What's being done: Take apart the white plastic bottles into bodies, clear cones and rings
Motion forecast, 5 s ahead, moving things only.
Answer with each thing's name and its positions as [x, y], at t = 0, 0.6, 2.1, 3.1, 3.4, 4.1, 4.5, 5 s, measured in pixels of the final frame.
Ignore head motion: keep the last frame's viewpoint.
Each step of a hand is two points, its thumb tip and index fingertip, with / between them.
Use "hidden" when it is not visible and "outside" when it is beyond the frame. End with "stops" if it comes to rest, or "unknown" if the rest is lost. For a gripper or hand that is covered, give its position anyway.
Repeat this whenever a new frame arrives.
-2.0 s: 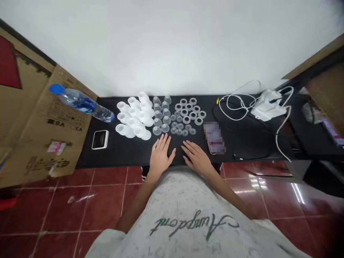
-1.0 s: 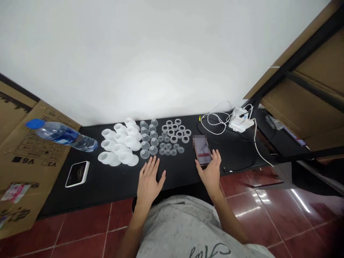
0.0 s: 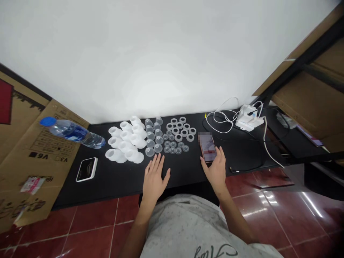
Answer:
left hand: [170, 170]/[166, 156] [167, 169]/[165, 157] [143, 161]/[151, 155] [137, 162]/[151, 154] [132, 166]/[149, 154] [129, 168]/[148, 156] [131, 167]/[150, 154] [146, 168]/[152, 157]
right hand: [202, 157]/[216, 146] [179, 167]/[178, 170] [211, 145]/[205, 145] [198, 155]/[187, 153] [198, 152]/[185, 151] [199, 151]/[185, 150] [199, 152]/[185, 152] [190, 147]/[191, 145]

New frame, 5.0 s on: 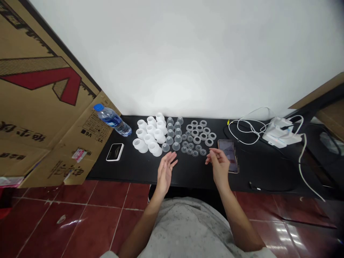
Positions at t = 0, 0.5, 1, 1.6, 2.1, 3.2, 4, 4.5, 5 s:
translucent screw ring: [197, 140] [197, 140] [197, 140] [195, 136] [183, 152] [188, 159] [189, 159] [190, 160] [191, 163]
clear silicone nipple: [195, 153] [195, 153] [195, 156] [195, 160] [195, 165] [191, 159] [191, 160] [191, 160] [192, 163]
left hand: [165, 162]/[171, 153] [181, 150]/[177, 141] [195, 141]/[196, 140] [196, 141]/[197, 139] [179, 153]/[180, 155] [189, 160]/[189, 153] [192, 164]/[191, 159] [192, 166]/[192, 159] [190, 166]/[194, 161]
right hand: [211, 151]/[210, 150] [197, 154]/[198, 151] [197, 155]/[196, 155] [199, 161]/[197, 161] [198, 157]/[199, 161] [194, 161]/[193, 162] [193, 160]/[193, 161] [194, 160]/[194, 161] [194, 164]/[189, 157]

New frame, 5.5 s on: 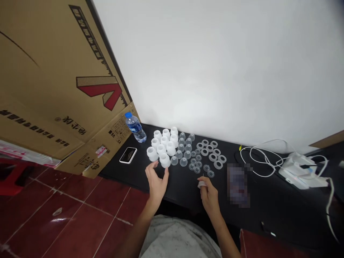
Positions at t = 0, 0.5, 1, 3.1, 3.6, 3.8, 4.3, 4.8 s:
white plastic bottle body: [165, 161] [178, 173] [189, 180] [187, 178] [183, 182] [187, 182] [190, 185] [191, 188]
left hand: [166, 169]/[158, 163] [179, 178]/[177, 168] [189, 183]/[186, 174] [187, 176]/[185, 172] [183, 183]/[180, 174] [187, 187]/[184, 177] [191, 191]/[192, 176] [192, 193]/[195, 185]
right hand: [202, 184]/[197, 181] [207, 185]/[203, 179] [206, 182]/[205, 176] [216, 181]/[203, 181] [198, 183]/[196, 179] [201, 179]/[199, 178] [198, 183]/[199, 175] [205, 176]/[201, 176]

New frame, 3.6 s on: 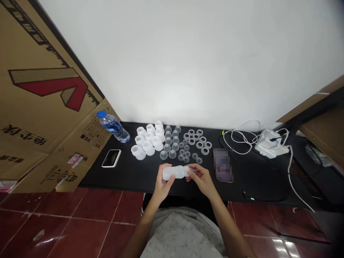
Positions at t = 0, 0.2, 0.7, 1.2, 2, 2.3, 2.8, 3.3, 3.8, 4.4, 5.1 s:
white plastic bottle body: [174, 173] [177, 172] [180, 175] [181, 177] stops
left hand: [173, 174]/[170, 167] [177, 177]/[174, 169] [181, 180]/[181, 166] [183, 181]/[185, 174] [182, 181]/[182, 172] [182, 182]/[183, 173] [183, 181]/[183, 173] [183, 181]/[183, 170] [183, 180]/[183, 170] [182, 182]/[182, 171] [185, 183]/[184, 174]
right hand: [187, 171]/[186, 168] [190, 167]/[188, 166] [188, 171]/[187, 164] [193, 163]/[189, 164] [190, 165]/[187, 166] [190, 167]/[187, 165] [190, 168]/[187, 165] [190, 166]/[188, 165] [187, 171]/[190, 161] [191, 163]/[185, 163] [189, 171]/[186, 162]

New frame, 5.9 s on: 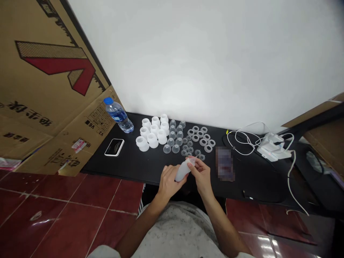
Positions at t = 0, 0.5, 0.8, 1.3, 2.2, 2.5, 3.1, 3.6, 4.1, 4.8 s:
white plastic bottle body: [182, 171] [168, 162] [168, 163] [173, 164] [178, 164] [184, 168] [185, 169] [184, 170] [183, 172] [183, 175]
clear cone cap: [175, 148] [179, 155] [181, 159] [185, 167] [198, 162] [201, 161] [201, 162] [196, 163] [200, 166] [198, 175]
translucent screw ring: [189, 163] [172, 153] [172, 155] [183, 156] [191, 163] [195, 164] [196, 164] [193, 165] [195, 167] [193, 174]
clear silicone nipple: [192, 161] [174, 149] [175, 151] [187, 153] [196, 163] [199, 162] [199, 163] [196, 163] [198, 166] [197, 175]
left hand: [185, 173]/[183, 168] [171, 167]/[164, 161] [169, 168]/[164, 161] [173, 167]/[169, 160] [179, 167]/[174, 157] [186, 173]/[183, 163] [187, 173]/[186, 164] [184, 173]/[184, 164] [188, 176]/[186, 165] [182, 179]/[186, 168]
right hand: [188, 162]/[188, 157] [178, 151]/[176, 146] [177, 154]/[175, 149] [186, 171]/[184, 166] [197, 169]/[202, 161] [193, 171]/[204, 158] [197, 170]/[201, 157] [191, 172]/[196, 155] [195, 171]/[197, 160] [190, 177]/[190, 172]

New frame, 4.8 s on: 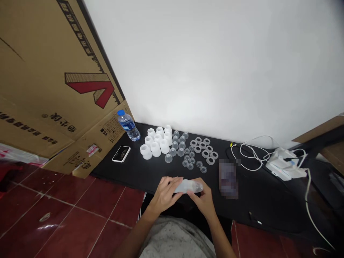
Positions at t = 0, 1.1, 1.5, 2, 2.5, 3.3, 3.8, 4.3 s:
white plastic bottle body: [183, 186] [154, 161] stops
clear cone cap: [197, 187] [150, 153] stops
translucent screw ring: [192, 186] [151, 155] stops
translucent screw ring: [210, 161] [210, 161] [210, 161] [211, 161] [191, 162] [192, 170] stops
clear silicone nipple: [203, 169] [203, 169] [203, 169] [199, 180] [201, 178] [196, 175] [195, 174] [195, 172]
left hand: [181, 191]/[185, 178] [168, 179]/[168, 176] [193, 185]/[198, 182] [212, 163]/[214, 162] [191, 163]/[190, 165] [193, 171]/[192, 169] stops
right hand: [188, 189]/[190, 183] [199, 176]/[196, 175] [207, 167]/[203, 168] [205, 179]/[204, 179] [209, 171]/[204, 174] [196, 177]/[195, 170] [197, 175]/[197, 173] [198, 173]/[199, 174]

